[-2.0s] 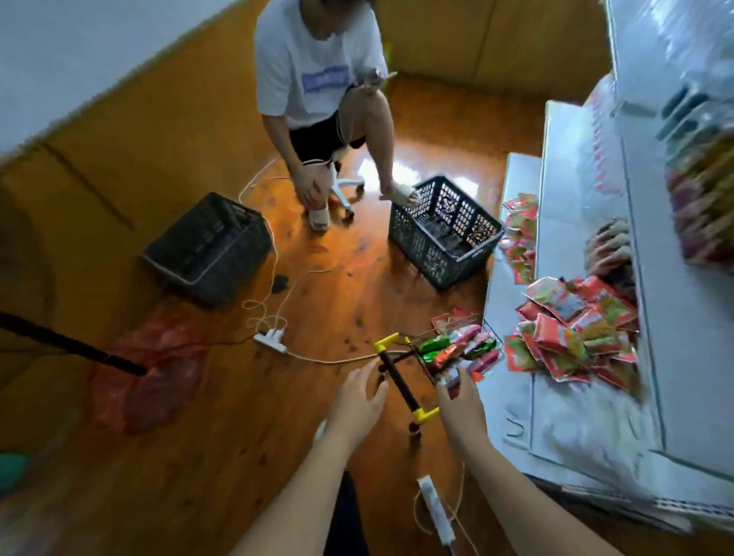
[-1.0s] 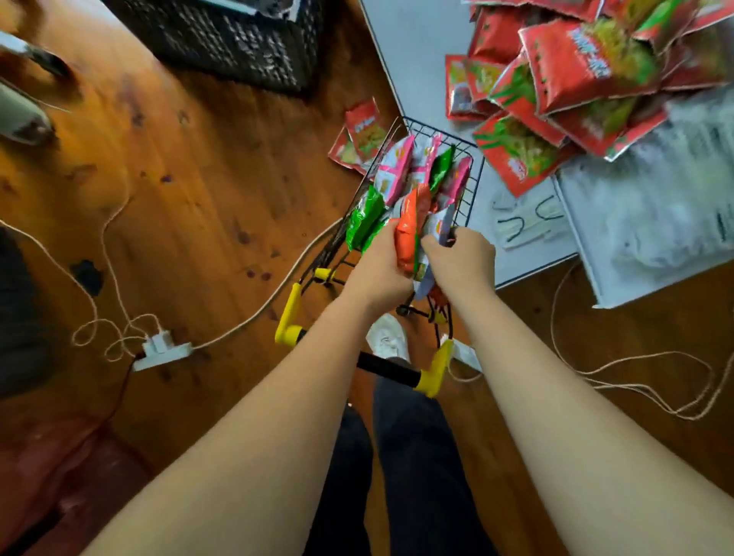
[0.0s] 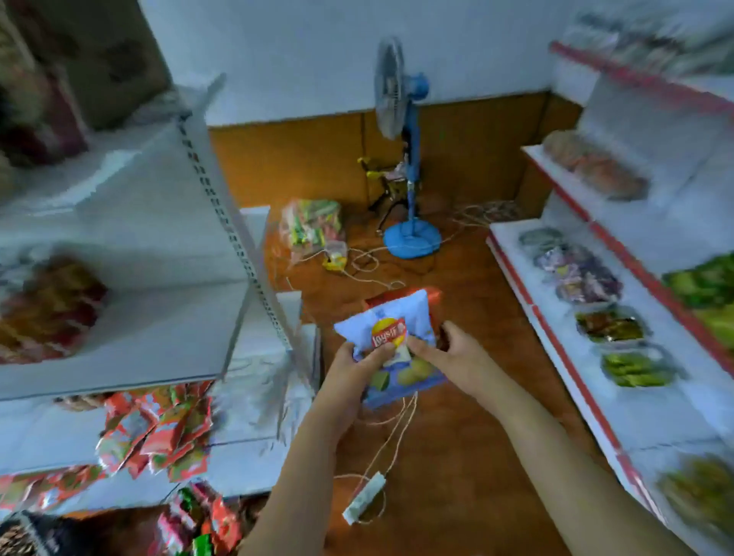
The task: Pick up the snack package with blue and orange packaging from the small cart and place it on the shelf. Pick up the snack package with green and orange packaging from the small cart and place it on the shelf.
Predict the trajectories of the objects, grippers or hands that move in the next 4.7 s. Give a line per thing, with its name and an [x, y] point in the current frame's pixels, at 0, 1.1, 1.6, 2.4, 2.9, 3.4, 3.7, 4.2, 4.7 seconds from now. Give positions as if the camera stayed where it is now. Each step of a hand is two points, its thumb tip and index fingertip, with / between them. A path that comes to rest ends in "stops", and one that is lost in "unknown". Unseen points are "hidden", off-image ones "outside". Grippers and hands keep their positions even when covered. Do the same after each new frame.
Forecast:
blue and orange snack bags: [390, 343] [674, 207] [715, 250] stops
green and orange snack bags: [208, 542] [208, 542] [208, 542] [208, 542] [208, 542] [208, 542] [208, 542] [208, 542] [218, 532]
left hand: [391, 352]/[388, 348] [669, 205]/[664, 206] [717, 245]/[706, 251] [536, 174]/[517, 175] [422, 370]/[392, 376] outside outside outside outside
right hand: [407, 342]/[414, 337] [698, 194]/[706, 203] outside [552, 176]/[550, 177] [440, 332]/[419, 322] outside outside [175, 532]/[191, 512] [214, 532]/[224, 523]

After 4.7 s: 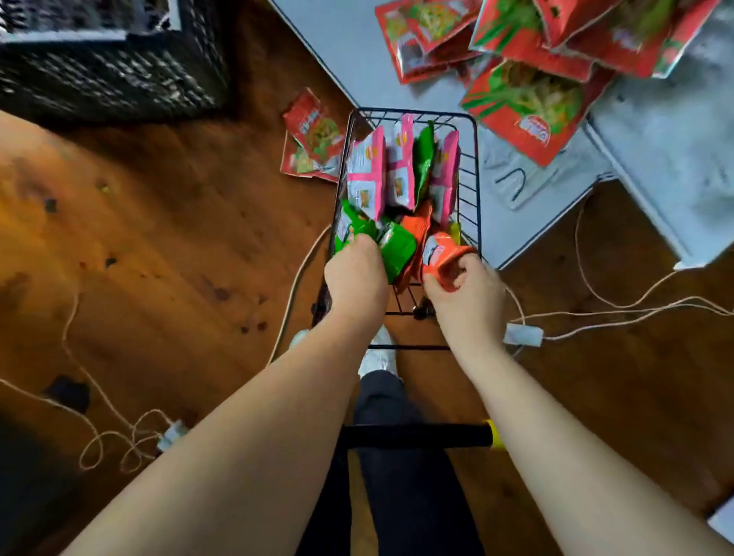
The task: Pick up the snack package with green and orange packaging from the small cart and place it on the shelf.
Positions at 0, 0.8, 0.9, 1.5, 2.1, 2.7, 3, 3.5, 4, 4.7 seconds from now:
green and orange snack bags: [407, 250] [409, 265] [431, 264] hidden hidden hidden hidden outside outside outside
left hand: [356, 259]/[363, 253] [379, 277]/[383, 287] [411, 260]/[398, 265] unknown
right hand: [430, 272]/[447, 271] [436, 265]/[424, 271] [472, 265]/[448, 265] unknown

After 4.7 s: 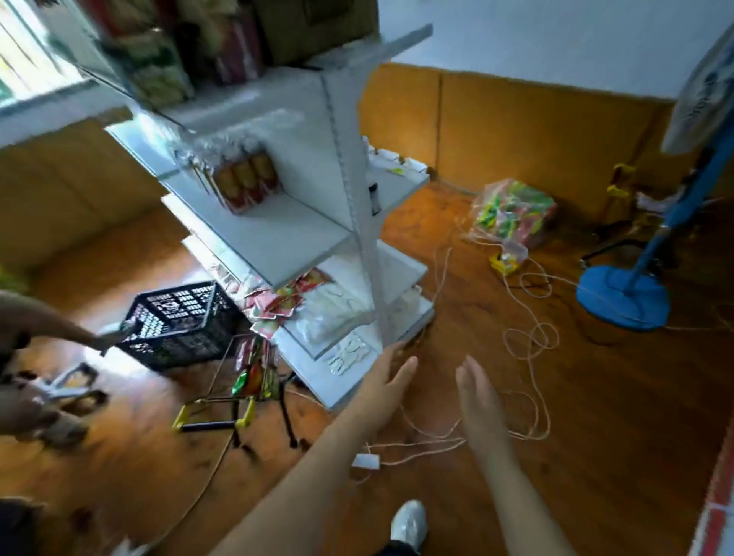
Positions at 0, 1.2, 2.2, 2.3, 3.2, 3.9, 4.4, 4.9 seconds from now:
green and orange snack bags: [244, 383] [244, 383] [240, 369] [240, 370] [160, 334] outside outside outside
left hand: [419, 356]/[410, 341] [168, 356]/[172, 359] [237, 380]/[234, 372] [239, 381]/[234, 373] [164, 337]/[175, 332] outside/[342, 520] outside outside
right hand: [456, 364]/[461, 352] [191, 351]/[208, 350] [243, 372]/[244, 381] [244, 375]/[243, 384] [162, 339]/[196, 334] [344, 553]/[381, 549] outside outside

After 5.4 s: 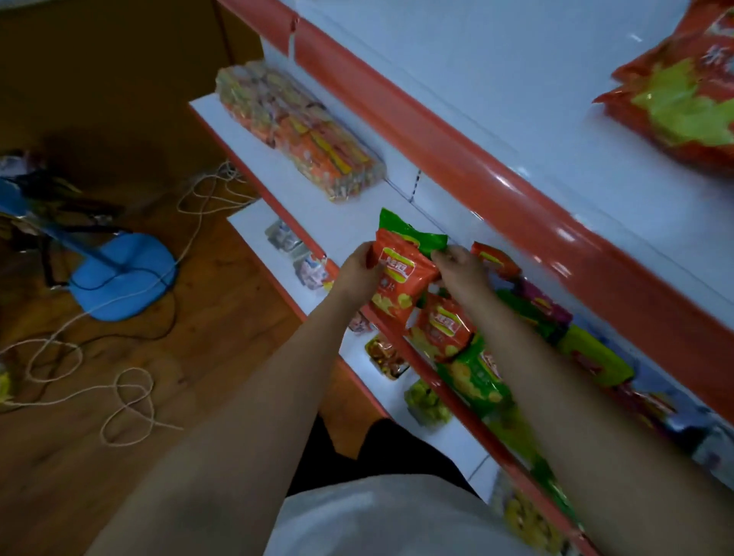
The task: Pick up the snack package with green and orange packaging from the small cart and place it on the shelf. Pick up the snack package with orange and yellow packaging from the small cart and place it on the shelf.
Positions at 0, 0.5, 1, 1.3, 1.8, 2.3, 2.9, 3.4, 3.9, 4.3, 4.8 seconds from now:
green and orange snack bags: [404, 266] [446, 246] stops
left hand: [381, 262]/[383, 251] [439, 235]/[427, 229] [218, 363]/[204, 350] outside unknown
right hand: [431, 251]/[427, 262] [471, 250]/[467, 256] [263, 330]/[273, 301] outside unknown

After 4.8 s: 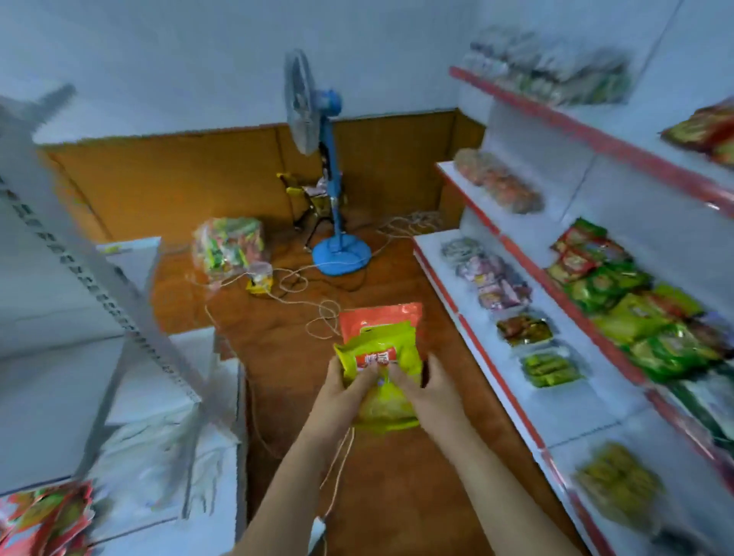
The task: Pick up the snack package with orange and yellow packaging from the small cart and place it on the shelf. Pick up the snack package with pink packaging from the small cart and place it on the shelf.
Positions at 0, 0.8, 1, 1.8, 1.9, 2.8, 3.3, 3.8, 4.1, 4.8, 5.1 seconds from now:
orange and yellow snack bags: [382, 365] [520, 228] [531, 223] [554, 243] stops
left hand: [378, 367]/[368, 354] [517, 223]/[513, 215] [528, 219]/[526, 215] [554, 245]/[539, 232] [553, 235]/[542, 221] [585, 482]/[614, 525] outside outside outside outside outside
right hand: [385, 366]/[402, 361] [523, 211]/[541, 221] [539, 216]/[551, 218] [570, 234]/[581, 244] [571, 233]/[583, 243] [556, 512]/outside outside outside outside outside outside

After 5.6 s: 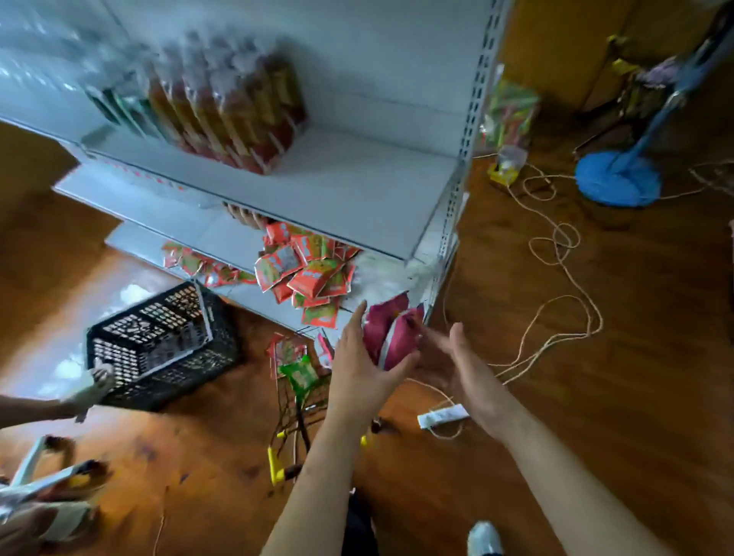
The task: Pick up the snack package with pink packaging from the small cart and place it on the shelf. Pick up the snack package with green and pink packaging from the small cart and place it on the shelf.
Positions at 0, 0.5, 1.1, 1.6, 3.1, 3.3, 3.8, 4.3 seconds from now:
pink snack bags: [391, 332] outside outside outside hidden hidden hidden hidden
left hand: [422, 353]/[371, 305] outside outside outside outside outside [321, 497]/[292, 494] [277, 384]/[267, 389]
right hand: [447, 321]/[412, 324] outside outside outside outside outside [346, 418]/[331, 386] [303, 353]/[310, 344]

